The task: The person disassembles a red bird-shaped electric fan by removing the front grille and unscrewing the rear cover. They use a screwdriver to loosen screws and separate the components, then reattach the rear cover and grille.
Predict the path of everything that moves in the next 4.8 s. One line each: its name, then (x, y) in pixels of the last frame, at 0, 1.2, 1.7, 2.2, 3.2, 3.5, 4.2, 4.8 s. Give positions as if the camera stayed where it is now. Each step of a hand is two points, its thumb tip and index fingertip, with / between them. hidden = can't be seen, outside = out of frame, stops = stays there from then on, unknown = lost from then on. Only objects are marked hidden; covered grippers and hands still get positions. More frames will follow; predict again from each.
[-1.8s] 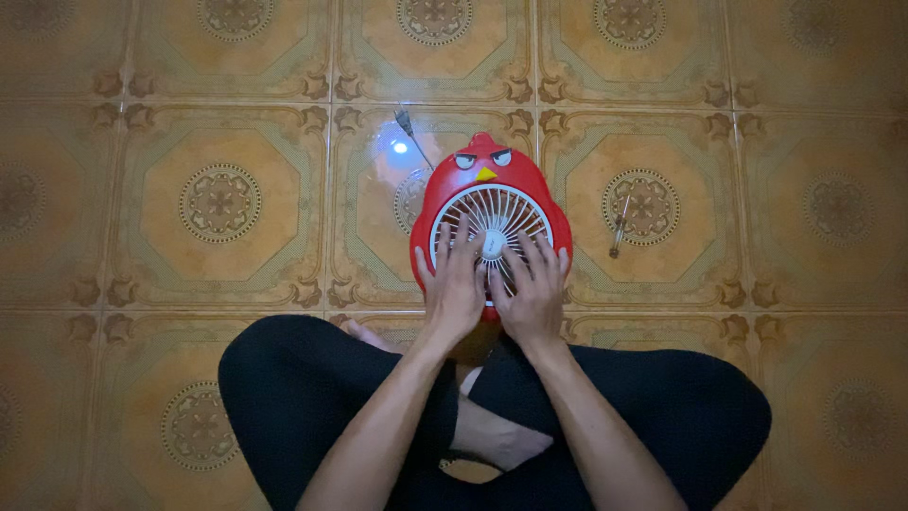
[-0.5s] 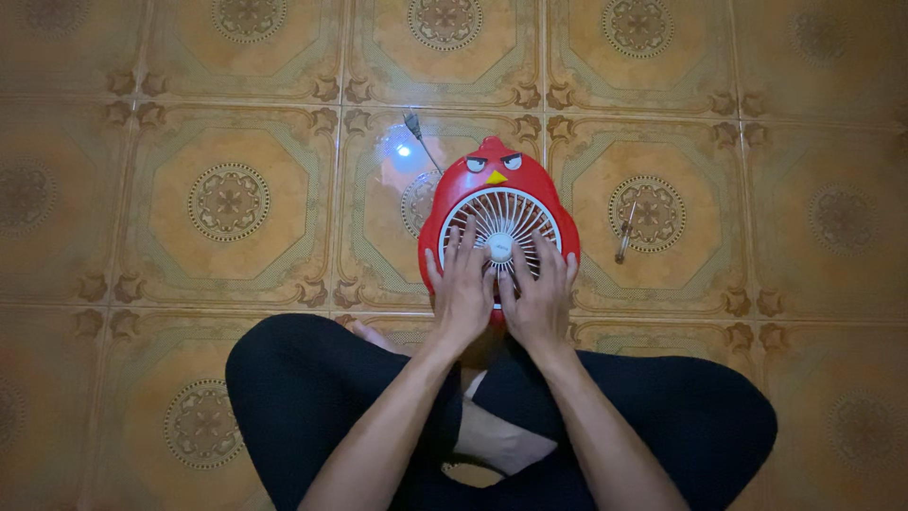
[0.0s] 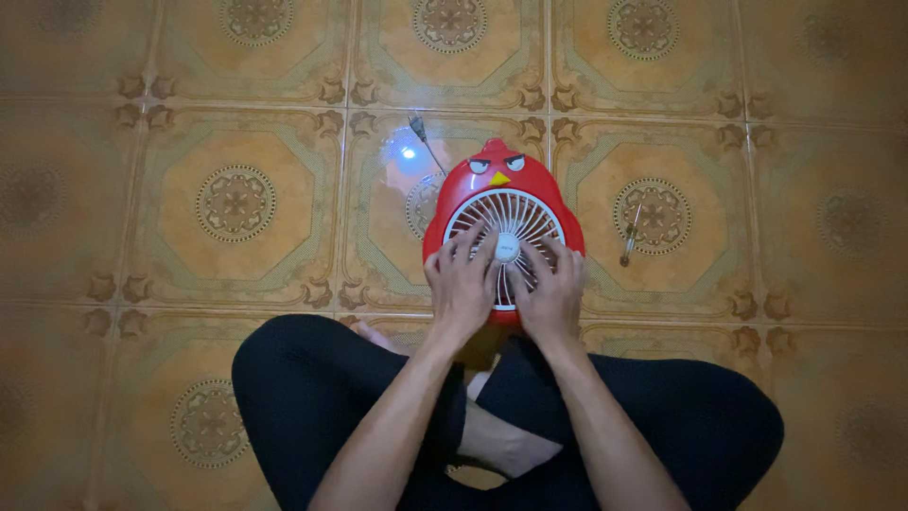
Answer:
left hand: (498, 266)/(495, 230) (494, 264)/(498, 239) (500, 266)/(494, 253) (500, 267)/(485, 238) (504, 270)/(492, 234) (501, 269)/(495, 238) stops
right hand: (508, 268)/(523, 243) (509, 272)/(520, 247) (515, 268)/(517, 244) (513, 264)/(528, 243) (513, 270)/(525, 249) (510, 273)/(525, 242) (508, 271)/(535, 257) (507, 271)/(533, 259)

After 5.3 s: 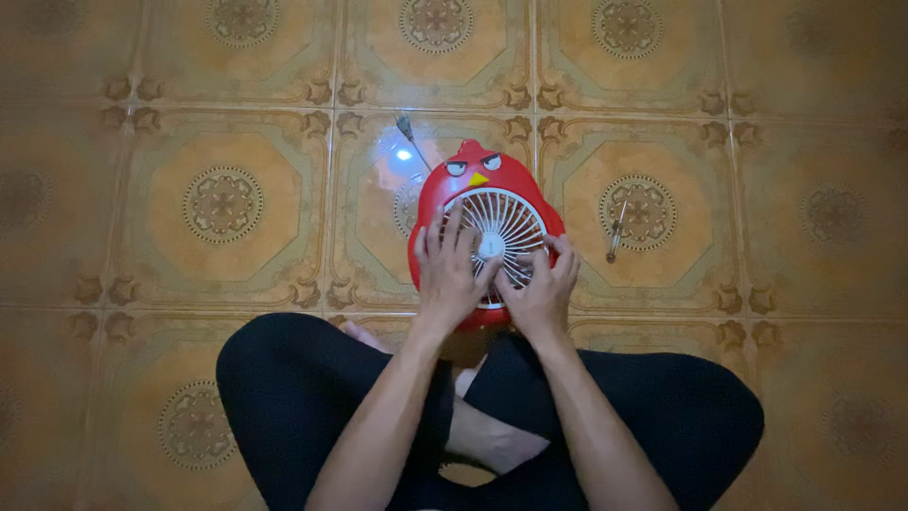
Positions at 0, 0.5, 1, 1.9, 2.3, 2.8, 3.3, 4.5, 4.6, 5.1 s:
small round white cap: (491, 247) (491, 247) (491, 247) (491, 247) (491, 247) (491, 247) (491, 247) (483, 236) (478, 232) (499, 249)
left hand: (499, 259)/(477, 231) (496, 262)/(483, 236) (497, 262)/(492, 225) (485, 263)/(491, 227) (494, 262)/(477, 236) (493, 264)/(492, 229) (502, 267)/(484, 224) (490, 249)/(472, 228) (481, 237)/(467, 223) (488, 242)/(502, 243)
right hand: (498, 269)/(524, 258) (497, 269)/(522, 257) (500, 269)/(525, 256) (499, 270)/(525, 258) (500, 270)/(523, 256) (523, 262)/(523, 253) stops

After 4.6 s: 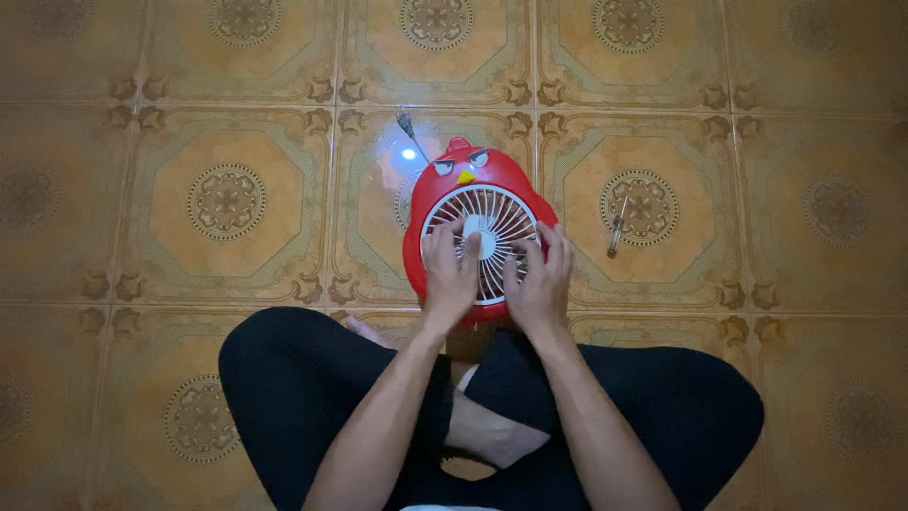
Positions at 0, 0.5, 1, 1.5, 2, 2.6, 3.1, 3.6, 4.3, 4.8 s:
red bird-shaped electric fan: (481, 231) (489, 233) (489, 233) (489, 233) (489, 233) (489, 233) (489, 233) (495, 231) (511, 205) (510, 207)
small round white cap: (475, 229) (497, 246) (566, 249) (701, 266) (685, 265) (684, 259) (692, 254) stops
left hand: (478, 234)/(464, 220) (486, 239)/(500, 240) (565, 250)/(562, 254) (709, 261)/(704, 260) (700, 256)/(694, 253) (701, 255)/(695, 247) (661, 247)/(655, 212) (501, 257)/(470, 218) (510, 259)/(484, 220) (499, 247)/(462, 219)
right hand: (511, 260)/(519, 245) (514, 258)/(523, 237) (589, 253)/(589, 240) (737, 275)/(728, 274) (715, 273)/(709, 273) (717, 273)/(709, 253) (666, 246)/(690, 212) (540, 235)/(578, 202) (547, 239)/(581, 228) (507, 260)/(527, 249)

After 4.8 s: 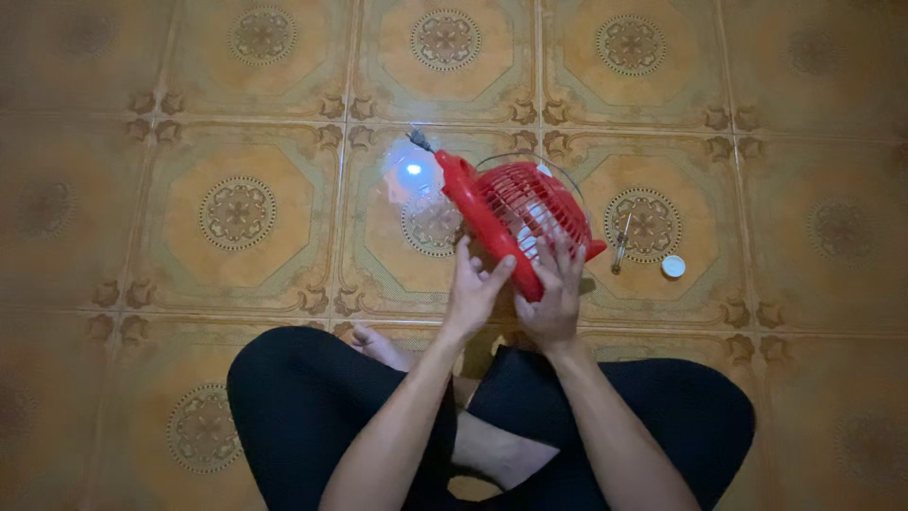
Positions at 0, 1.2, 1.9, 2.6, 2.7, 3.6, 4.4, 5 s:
red bird-shaped electric fan: (519, 224) (509, 232) (509, 232) (509, 232) (509, 232) (509, 232) (534, 248) (551, 255)
small clear-handled screwdriver: (621, 244) (621, 244) (621, 244) (654, 235) (650, 246) (519, 280) (539, 271) (522, 262)
left hand: (509, 263)/(472, 235) (470, 264)/(441, 257) (669, 275)/(676, 250) (674, 264)/(673, 241) (685, 267)/(678, 241) (418, 218)/(411, 210) (454, 240)/(443, 228) (489, 265)/(474, 247)
right hand: (517, 276)/(537, 265) (567, 272)/(565, 261) (672, 268)/(690, 253) (691, 254)/(693, 240) (705, 250)/(697, 236) (525, 294)/(533, 282) (533, 277)/(537, 263) (520, 271)/(525, 259)

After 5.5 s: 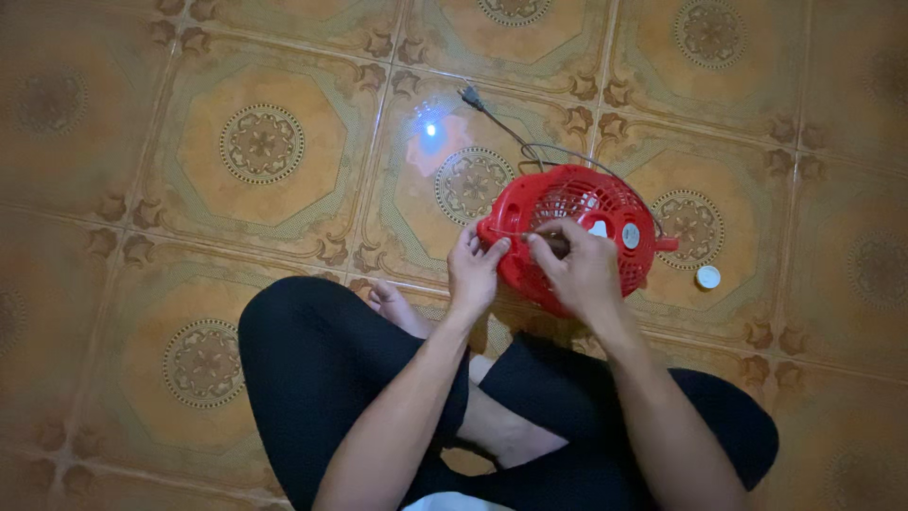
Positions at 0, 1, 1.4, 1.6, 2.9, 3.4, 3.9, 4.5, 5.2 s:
small clear-handled screwdriver: (536, 238) (518, 222) (518, 220) (516, 219) (531, 225) (516, 232) stops
right hand: (533, 239)/(541, 231) (513, 236)/(520, 227) (506, 229)/(514, 210) (511, 216)/(527, 208) (505, 226)/(538, 232) (510, 246)/(523, 237) (523, 247)/(519, 230) (525, 233)/(535, 225) (514, 231)/(540, 222)

